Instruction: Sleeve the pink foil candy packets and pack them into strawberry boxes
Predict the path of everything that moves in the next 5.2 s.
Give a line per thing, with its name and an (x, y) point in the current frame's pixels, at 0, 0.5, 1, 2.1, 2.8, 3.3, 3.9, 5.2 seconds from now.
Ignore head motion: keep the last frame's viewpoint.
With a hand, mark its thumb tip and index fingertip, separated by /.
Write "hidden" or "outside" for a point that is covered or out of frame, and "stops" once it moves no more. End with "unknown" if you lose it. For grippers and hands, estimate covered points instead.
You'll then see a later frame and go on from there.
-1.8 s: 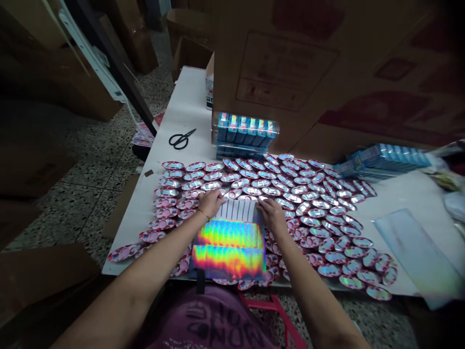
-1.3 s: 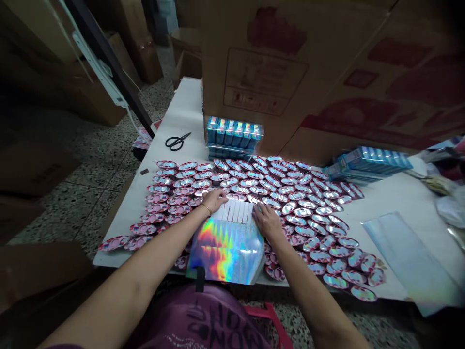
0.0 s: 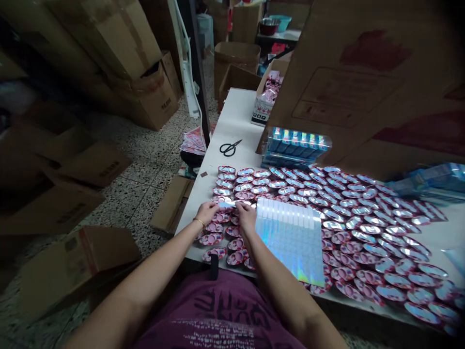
holographic sticker strip: (227, 204) (221, 199) (224, 194) stops
holographic sticker strip: hidden hidden hidden hidden (338, 218) (292, 230) (220, 209) (227, 199)
left hand: (220, 207)/(219, 209) (213, 200)/(213, 202) (212, 207)/(216, 201) unknown
right hand: (238, 204)/(236, 205) (230, 199)/(230, 200) (232, 205)/(227, 198) (322, 217)/(316, 210) (337, 223)/(333, 225) (300, 229)/(300, 232) (230, 207)/(229, 210) (325, 223)/(327, 215)

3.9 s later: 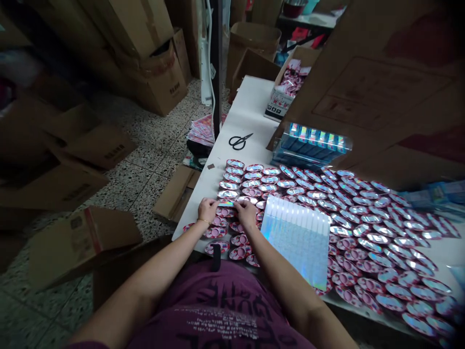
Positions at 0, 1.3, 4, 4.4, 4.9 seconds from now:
holographic sticker sheet: (296, 238) (294, 240) outside outside outside
holographic sticker strip: (226, 204) (234, 195) hidden hidden hidden
left hand: (219, 202)/(218, 205) (271, 214)/(269, 201) unknown
right hand: (236, 202)/(235, 205) (332, 227)/(335, 220) outside outside outside

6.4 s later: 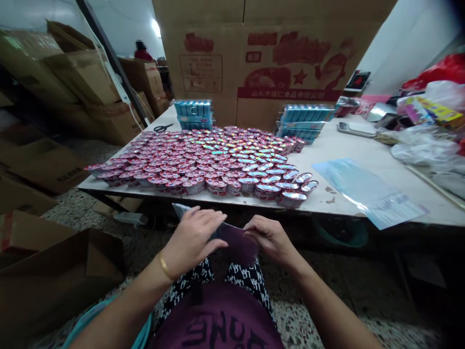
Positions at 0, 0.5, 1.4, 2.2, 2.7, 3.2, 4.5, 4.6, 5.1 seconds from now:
holographic sticker sheet: (227, 238) (209, 252) (283, 171) (276, 175) (276, 175) (283, 172) stops
holographic sticker strip: hidden hidden (264, 189) (233, 187) (242, 185) hidden (233, 187) stops
holographic sticker strip: hidden hidden hidden hidden hidden hidden (227, 170) (229, 173) (235, 174)
left hand: (219, 237)/(221, 221) (222, 221)/(219, 226) (258, 149)/(263, 158) (227, 176)/(223, 180) (234, 168)/(233, 164) (252, 168)/(249, 170) (221, 169)/(219, 171) (223, 170)/(222, 170) (224, 173)/(225, 169)
right hand: (247, 233)/(244, 237) (246, 230)/(235, 217) (278, 172)/(277, 174) (240, 184)/(239, 185) (241, 181)/(245, 178) (252, 169)/(247, 165) (233, 168)/(235, 173) (237, 169)/(238, 173) (243, 172)/(243, 175)

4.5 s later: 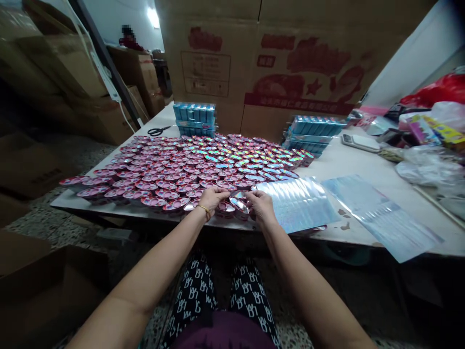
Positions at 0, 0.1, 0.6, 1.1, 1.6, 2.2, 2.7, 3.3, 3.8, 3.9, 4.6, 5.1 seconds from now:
holographic sticker sheet: (298, 204) (298, 204) (298, 204) (298, 204) (312, 201) (315, 202) (310, 205) (315, 203) (315, 203) (315, 203) (315, 203) (309, 205)
holographic sticker strip: hidden hidden hidden hidden hidden hidden (294, 186) (243, 186) (244, 182) stops
left hand: (232, 193)/(229, 193) (233, 192)/(231, 191) (233, 192)/(233, 187) (239, 195)/(239, 198) (272, 188)/(268, 184) (276, 193)/(273, 187) (276, 190)/(275, 185) (235, 182)/(236, 187) (234, 182)/(234, 177) (234, 181)/(234, 176) (235, 187)/(237, 186) (282, 191)/(277, 184)
right hand: (246, 192)/(248, 196) (249, 191)/(250, 196) (255, 192)/(254, 195) (261, 196)/(256, 195) (277, 183)/(273, 182) (278, 188)/(274, 187) (305, 183)/(301, 185) (253, 183)/(255, 186) (253, 179)/(252, 181) (253, 180)/(252, 181) (258, 181)/(253, 182) (294, 182)/(289, 178)

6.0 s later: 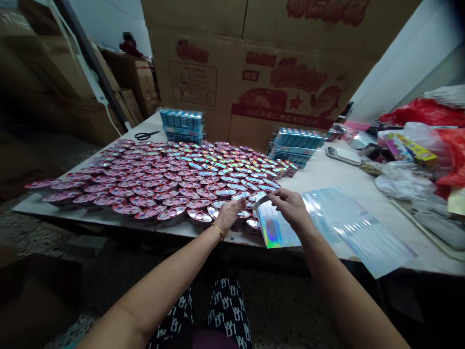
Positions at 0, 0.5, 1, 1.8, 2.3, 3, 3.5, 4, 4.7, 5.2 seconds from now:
holographic sticker strip: (260, 201) (202, 202) (204, 195) stops
holographic sticker strip: hidden hidden hidden hidden hidden (271, 204) (211, 214) (197, 205) stops
left hand: (244, 197)/(248, 203) (188, 196)/(193, 204) (196, 191)/(196, 195) (212, 187)/(213, 185) (256, 199)/(256, 200) (253, 205)/(255, 206) (201, 214)/(201, 219) (188, 204)/(187, 210) (187, 202)/(186, 199) (256, 204)/(254, 190)
right hand: (269, 195)/(269, 199) (214, 200)/(218, 203) (213, 196)/(212, 199) (263, 192)/(257, 188) (272, 197)/(268, 195) (281, 204)/(281, 208) (216, 214)/(222, 218) (200, 207)/(207, 210) (208, 199)/(210, 195) (282, 195)/(278, 192)

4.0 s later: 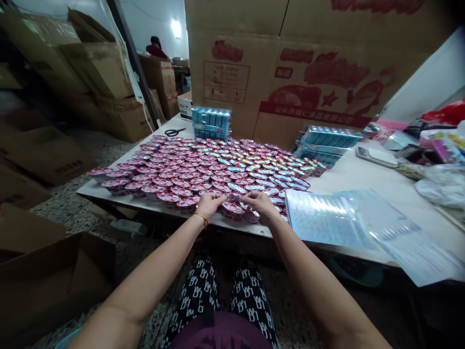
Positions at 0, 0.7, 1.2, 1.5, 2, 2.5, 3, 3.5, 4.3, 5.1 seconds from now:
holographic sticker strip: hidden hidden hidden hidden hidden hidden hidden (327, 198) (238, 215) (233, 209)
left hand: (227, 195)/(224, 201) (222, 194)/(220, 191) (290, 200)/(286, 187) (285, 198)/(289, 193) (296, 200)/(297, 199) (307, 215)/(304, 199) (309, 216)/(304, 201) (308, 212)/(302, 200) (232, 210)/(231, 212) (221, 200)/(224, 197)
right hand: (240, 198)/(245, 202) (241, 192)/(242, 189) (316, 193)/(310, 189) (307, 197)/(304, 197) (313, 199)/(308, 195) (309, 201)/(307, 196) (312, 200)/(308, 201) (335, 198)/(334, 199) (248, 214)/(249, 218) (247, 210)/(244, 209)

